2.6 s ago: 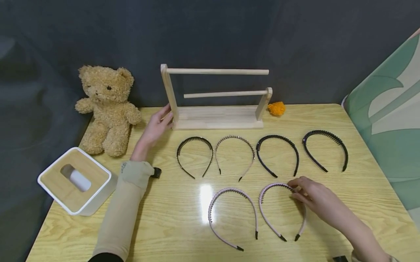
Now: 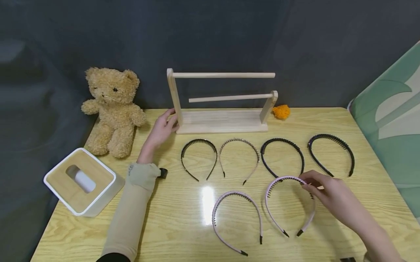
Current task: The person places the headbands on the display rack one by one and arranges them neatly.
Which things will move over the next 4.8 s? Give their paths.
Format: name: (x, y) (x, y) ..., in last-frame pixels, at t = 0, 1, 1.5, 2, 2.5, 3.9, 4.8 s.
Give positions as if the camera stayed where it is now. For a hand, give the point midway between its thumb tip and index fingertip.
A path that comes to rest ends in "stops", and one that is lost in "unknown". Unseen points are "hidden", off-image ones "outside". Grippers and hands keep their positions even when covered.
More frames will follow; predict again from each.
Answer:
pink toothed headband: (290, 205) (291, 171) (293, 152) (291, 134) (290, 117) (282, 86) (257, 81)
right hand: (305, 184) (313, 164) (313, 147) (309, 131) (308, 114) (298, 81) (270, 75)

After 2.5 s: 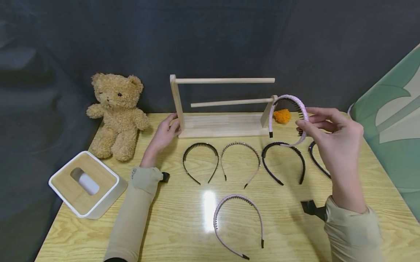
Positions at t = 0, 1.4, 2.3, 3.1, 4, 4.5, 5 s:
pink toothed headband: (289, 120) (282, 89) (257, 84) (238, 84) (214, 84) (203, 85) (194, 85)
right hand: (308, 117) (297, 85) (269, 79) (247, 81) (221, 83) (210, 85) (199, 84)

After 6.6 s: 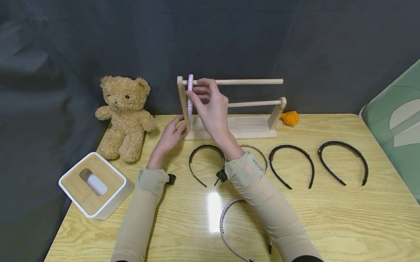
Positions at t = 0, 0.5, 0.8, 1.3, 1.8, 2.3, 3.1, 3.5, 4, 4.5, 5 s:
pink toothed headband: (245, 229) (245, 229) (245, 229) (245, 229) (245, 229) (245, 229) (245, 229) (245, 229) (245, 228) (251, 226) (253, 225)
right hand: (196, 87) (203, 89) (209, 96) (227, 114) (239, 139) (244, 167) (249, 196) (252, 201) (254, 205) (254, 202) (257, 201)

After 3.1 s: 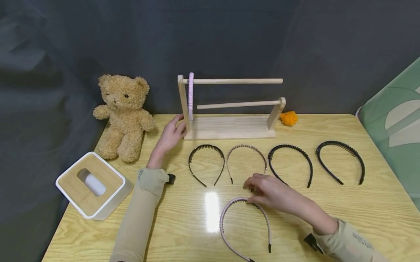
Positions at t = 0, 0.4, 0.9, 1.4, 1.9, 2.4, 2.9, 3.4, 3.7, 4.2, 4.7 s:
pink toothed headband: (245, 228) (245, 228) (246, 228) (251, 226) (254, 225) (246, 212) (247, 197) (248, 178) (252, 169) (259, 152) (269, 140)
right hand: (249, 195) (251, 200) (254, 204) (254, 201) (257, 201) (258, 190) (264, 180) (268, 166) (269, 163) (278, 150) (287, 145)

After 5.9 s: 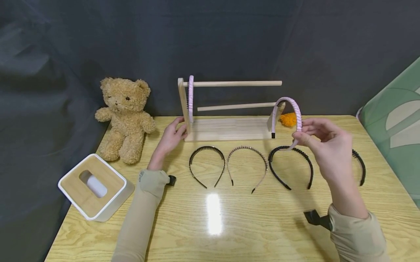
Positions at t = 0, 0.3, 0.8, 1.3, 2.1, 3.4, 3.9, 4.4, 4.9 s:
pink toothed headband: (287, 123) (290, 118) (291, 111) (291, 103) (283, 95) (258, 90) (250, 91) (240, 91) (232, 90)
right hand: (302, 130) (304, 124) (307, 118) (307, 110) (296, 102) (269, 98) (261, 98) (250, 98) (240, 97)

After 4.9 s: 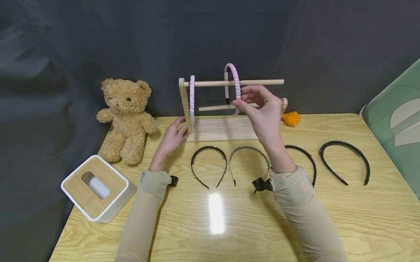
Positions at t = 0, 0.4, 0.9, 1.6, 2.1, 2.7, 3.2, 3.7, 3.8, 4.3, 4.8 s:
pink toothed headband: (233, 90) (224, 89) (215, 91) (208, 94) (207, 97) stops
right hand: (242, 96) (233, 96) (222, 97) (212, 101) (211, 103) (219, 104) (241, 108) (281, 109) (288, 111) (314, 121) (338, 133)

